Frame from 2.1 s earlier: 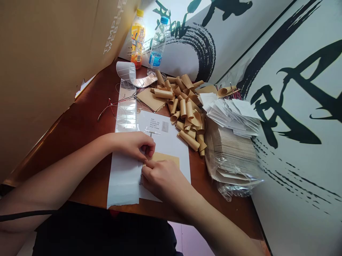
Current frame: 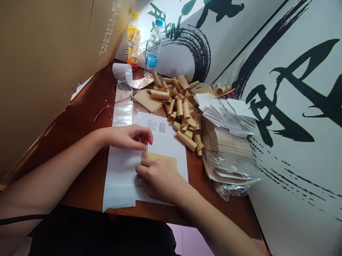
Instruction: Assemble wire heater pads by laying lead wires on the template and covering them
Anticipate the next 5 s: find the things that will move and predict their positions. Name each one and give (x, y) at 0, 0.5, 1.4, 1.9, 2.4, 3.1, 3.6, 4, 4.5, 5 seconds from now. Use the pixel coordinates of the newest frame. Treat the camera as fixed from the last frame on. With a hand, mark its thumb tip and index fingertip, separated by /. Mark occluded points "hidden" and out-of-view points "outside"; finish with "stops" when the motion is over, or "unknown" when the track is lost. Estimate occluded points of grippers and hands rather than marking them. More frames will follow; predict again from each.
left hand: (145, 149)/(147, 146) (146, 117)/(142, 115) (136, 173)/(138, 164) (140, 175)/(151, 167) (139, 174)/(151, 167) (139, 173)/(151, 168) (139, 175)/(150, 167) stops
right hand: (145, 177)/(143, 179) (143, 176)/(141, 178) (144, 177)/(143, 177) (149, 176)/(149, 179) stops

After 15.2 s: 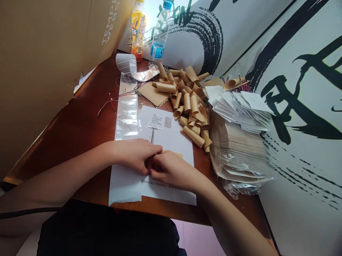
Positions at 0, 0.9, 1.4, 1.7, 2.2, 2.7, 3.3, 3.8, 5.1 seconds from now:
brown backing paper sheet: (176, 154) (176, 154) (176, 154) (176, 154) (176, 154) (176, 154) (176, 154) (176, 154) (155, 155)
left hand: (147, 171)/(152, 164) (146, 168)/(146, 160) (146, 168)/(145, 160) (145, 168)/(145, 160) (145, 168)/(146, 159) (145, 168)/(145, 160) (144, 168)/(145, 160) (145, 166)/(141, 171) (143, 172)/(141, 174)

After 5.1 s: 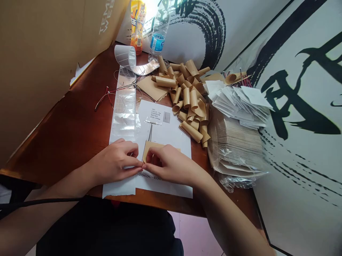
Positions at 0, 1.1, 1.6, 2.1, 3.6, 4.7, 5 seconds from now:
brown backing paper sheet: (153, 149) (202, 157) hidden hidden (194, 75) stops
left hand: (141, 166)/(139, 168) (141, 166)/(143, 169) (141, 166)/(143, 168) (138, 160)/(136, 165) (152, 97)/(157, 98) (164, 116)/(163, 116) (163, 117)/(159, 117)
right hand: (148, 164)/(150, 165) (223, 168)/(224, 174) unknown

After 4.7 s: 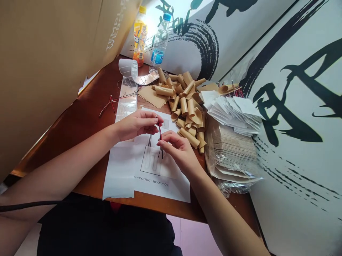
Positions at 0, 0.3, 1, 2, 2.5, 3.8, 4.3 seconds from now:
red and black lead wires: (161, 138) (161, 138) (163, 133) (161, 134) (162, 134) (162, 131) (158, 132)
left hand: (162, 124)/(162, 123) (161, 124)/(158, 124) (156, 118)/(157, 115) (159, 124)/(159, 119) (159, 127)/(162, 118) (157, 118)/(155, 121) (157, 116)/(153, 119)
right hand: (158, 142)/(160, 147) (158, 141)/(161, 145) (173, 131)/(169, 128) (169, 133)/(168, 133) (164, 139)/(167, 134) (166, 136)/(170, 135) (157, 143)/(162, 139)

